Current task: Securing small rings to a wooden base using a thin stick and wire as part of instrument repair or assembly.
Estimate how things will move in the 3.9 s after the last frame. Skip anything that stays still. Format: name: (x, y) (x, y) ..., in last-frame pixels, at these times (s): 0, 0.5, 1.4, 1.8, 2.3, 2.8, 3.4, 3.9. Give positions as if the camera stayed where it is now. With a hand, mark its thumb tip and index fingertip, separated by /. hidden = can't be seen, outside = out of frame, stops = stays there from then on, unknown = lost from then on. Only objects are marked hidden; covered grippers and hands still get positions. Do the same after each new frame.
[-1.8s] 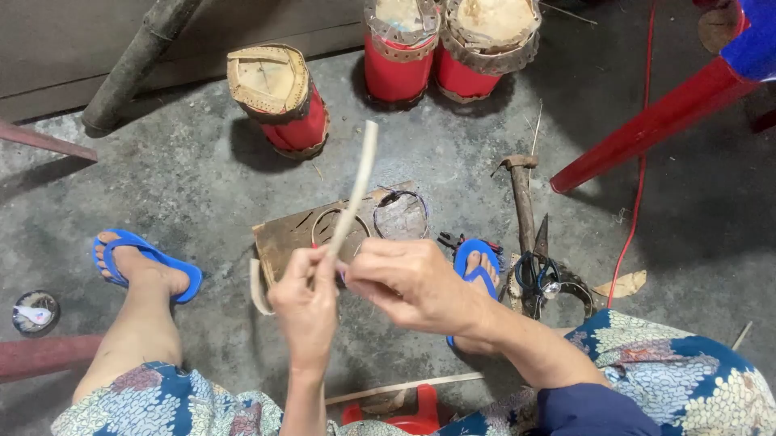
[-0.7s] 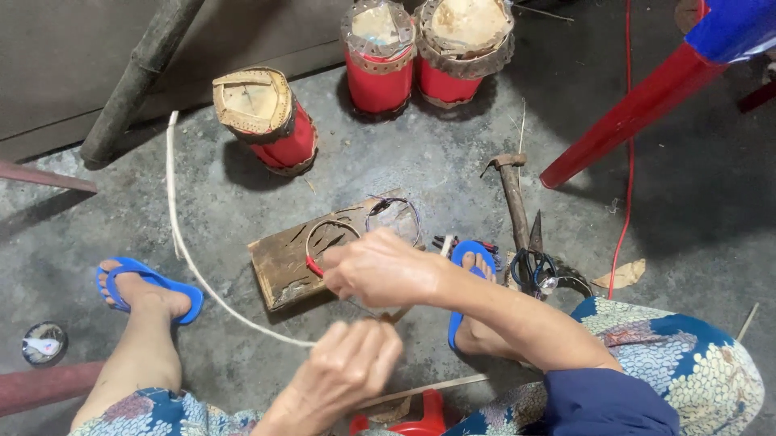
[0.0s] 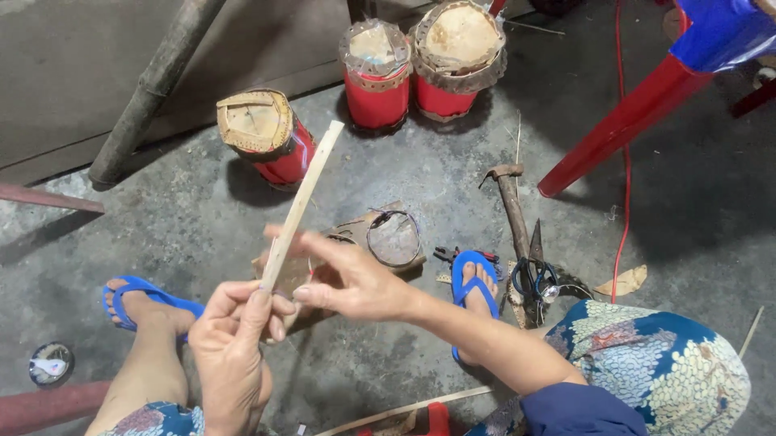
long pale bamboo strip: (263, 291) (251, 285) (251, 292) (225, 291) (225, 291) (247, 333) (243, 348) (220, 337)
thin purple string: (278, 294) (269, 291) (270, 295) (249, 286) (249, 298) (289, 298) (306, 305) (278, 290)
left hand: (263, 290)/(267, 293) (250, 289)/(257, 289) (252, 296)/(251, 295) (228, 298)/(226, 293) (227, 292)/(220, 291) (279, 323)/(287, 317) (290, 332)/(304, 307) (263, 303)/(270, 294)
right hand: (294, 293)/(267, 231) (280, 308)/(261, 273) (274, 321)/(254, 295) (274, 286)/(269, 297) (271, 310)/(288, 329) (298, 278)/(306, 294) (304, 289)/(322, 290) (287, 273)/(274, 246)

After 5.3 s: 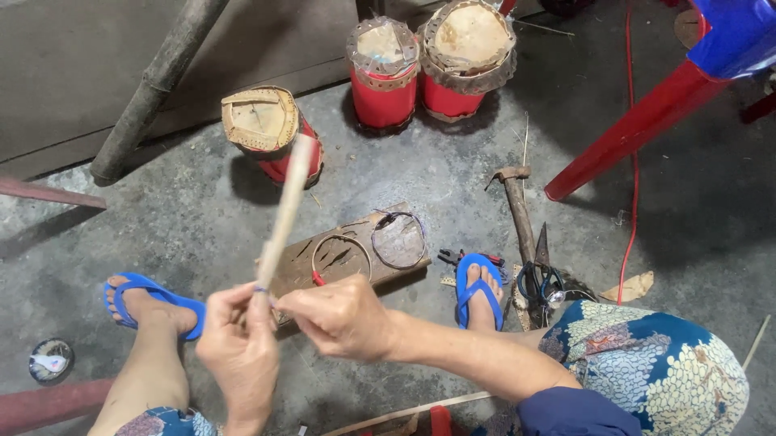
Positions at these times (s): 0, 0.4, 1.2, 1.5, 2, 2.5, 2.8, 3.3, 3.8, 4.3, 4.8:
long pale bamboo strip: (261, 292) (277, 317) (269, 347) (258, 290) (266, 286) (271, 319) (256, 337) (269, 296) (259, 297) (276, 283) (279, 282)
thin purple string: (269, 298) (289, 301) (318, 300) (291, 187) (286, 276) (309, 286) (319, 291) (298, 289) (277, 287) (290, 281) (292, 281)
left hand: (261, 294)/(258, 288) (286, 319)/(296, 294) (323, 321)/(326, 312) (260, 284)/(260, 273) (266, 282)/(268, 271) (308, 301)/(313, 290) (312, 310)/(319, 290) (269, 292)/(272, 283) (261, 302)/(259, 280) (282, 284)/(276, 272) (287, 285)/(278, 254)
right hand: (298, 303)/(284, 316) (301, 285)/(292, 294) (329, 266)/(327, 267) (313, 266)/(310, 271) (298, 272)/(293, 276) (307, 264)/(313, 272) (306, 278)/(316, 286) (286, 292)/(287, 265) (289, 284)/(293, 295) (298, 281)/(298, 286) (301, 279)/(299, 289)

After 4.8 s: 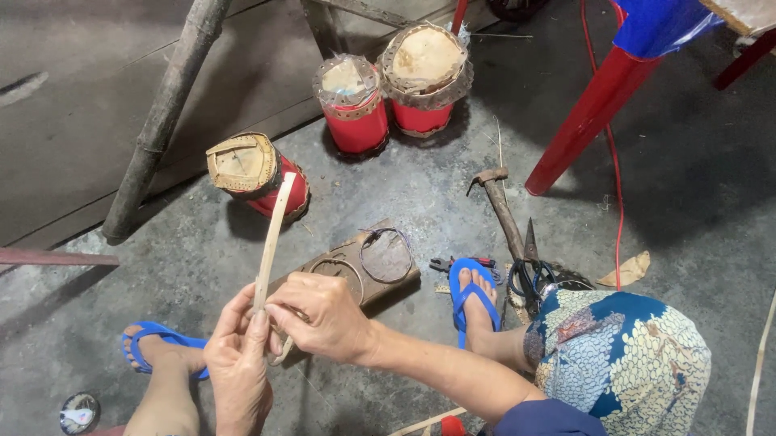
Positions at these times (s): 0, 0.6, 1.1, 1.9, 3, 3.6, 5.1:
long pale bamboo strip: (258, 311) (270, 316) (261, 320) (259, 327) (275, 326) (279, 312) (263, 306)
thin purple string: (266, 309) (275, 314) (269, 316) (269, 312) (283, 316) (297, 306) (289, 295)
left hand: (264, 313)/(256, 286) (277, 317)/(269, 274) (267, 319)/(248, 286) (262, 328)/(243, 298) (279, 328)/(277, 286) (284, 307)/(269, 277) (266, 303)/(273, 292)
right hand: (268, 305)/(267, 315) (274, 304)/(287, 323) (274, 306)/(279, 320) (275, 303)/(284, 314) (282, 305)/(290, 318) (298, 302)/(302, 307) (300, 267)/(295, 271)

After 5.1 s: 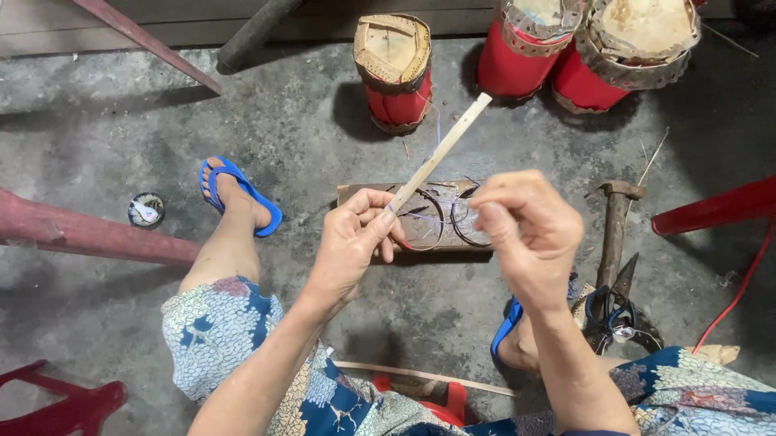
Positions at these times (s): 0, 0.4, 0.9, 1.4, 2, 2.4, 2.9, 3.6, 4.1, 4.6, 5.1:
long pale bamboo strip: (388, 213) (387, 211) (381, 223) (359, 253) (348, 255) (365, 210) (371, 212) (374, 220) (355, 242) (335, 255) (336, 284)
thin purple string: (434, 218) (415, 213) (411, 224) (421, 240) (408, 220) (373, 210) (389, 213) (385, 222) (387, 233) (385, 251) (397, 266)
left hand: (394, 212)/(401, 204) (392, 209)/(397, 202) (390, 221)/(402, 209) (388, 244)/(419, 233) (381, 251)/(412, 240) (366, 211)/(368, 202) (376, 213)/(372, 203) (378, 218)/(383, 211) (374, 235)/(381, 232) (380, 260)/(375, 253) (390, 284)/(396, 280)
right hand: (484, 201)/(473, 201) (420, 222)/(413, 208) (427, 216)/(420, 222) (419, 228)/(425, 235) (434, 207)/(433, 194) (416, 219)/(413, 191) (407, 217)/(402, 215) (402, 223)/(402, 225) (404, 218)/(399, 233) (383, 248)/(386, 244) (393, 260)/(405, 264)

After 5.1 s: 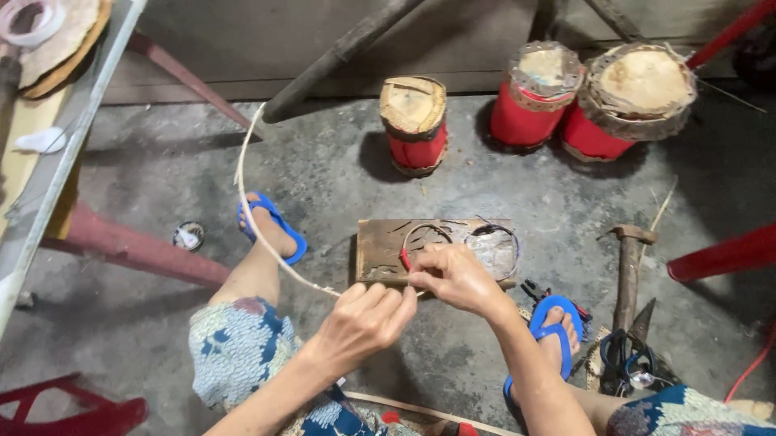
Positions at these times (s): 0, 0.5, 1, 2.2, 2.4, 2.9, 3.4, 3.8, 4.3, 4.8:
long pale bamboo strip: (354, 297) (377, 236) (402, 233) (385, 262) (399, 237) (394, 224) (380, 221) (388, 227) (371, 268) (387, 275)
thin purple string: (410, 285) (415, 212) (419, 237) (441, 249) (432, 224) (410, 236) (396, 246) (396, 253) (413, 259) (434, 271)
left hand: (402, 300)/(408, 296) (389, 231)/(390, 228) (411, 230)/(410, 229) (426, 270)/(440, 263) (410, 233)/(412, 230) (397, 226)/(396, 222) (388, 221)/(378, 218) (397, 228)/(389, 228) (400, 267)/(399, 259) (437, 287)/(432, 282)
right hand: (406, 280)/(417, 284) (474, 220)/(470, 207) (424, 240)/(424, 219) (441, 232)/(443, 237) (476, 228)/(473, 220) (424, 238)/(415, 238) (407, 268)/(411, 271) (407, 269)/(412, 278) (423, 260)/(428, 268) (432, 248)/(435, 253)

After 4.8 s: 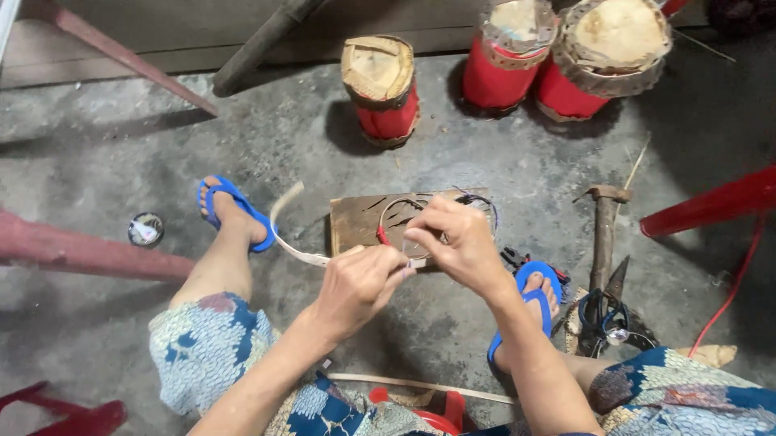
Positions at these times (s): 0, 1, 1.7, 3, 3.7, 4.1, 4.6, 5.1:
long pale bamboo strip: (358, 263) (375, 227) (374, 215) (359, 218) (359, 216) (358, 217) (357, 217) (363, 216)
thin purple string: (407, 254) (390, 226) (412, 214) (390, 228) (387, 228) (388, 227) (385, 228) (384, 235)
left hand: (412, 271)/(406, 266) (381, 224)/(373, 226) (377, 212)/(377, 213) (364, 214)/(369, 224) (365, 218)/(370, 221) (364, 216)/(368, 226) (363, 217)/(364, 228) (369, 219)/(362, 216)
right hand: (404, 231)/(408, 236) (399, 224)/(398, 224) (398, 227)/(397, 229) (387, 233)/(385, 235) stops

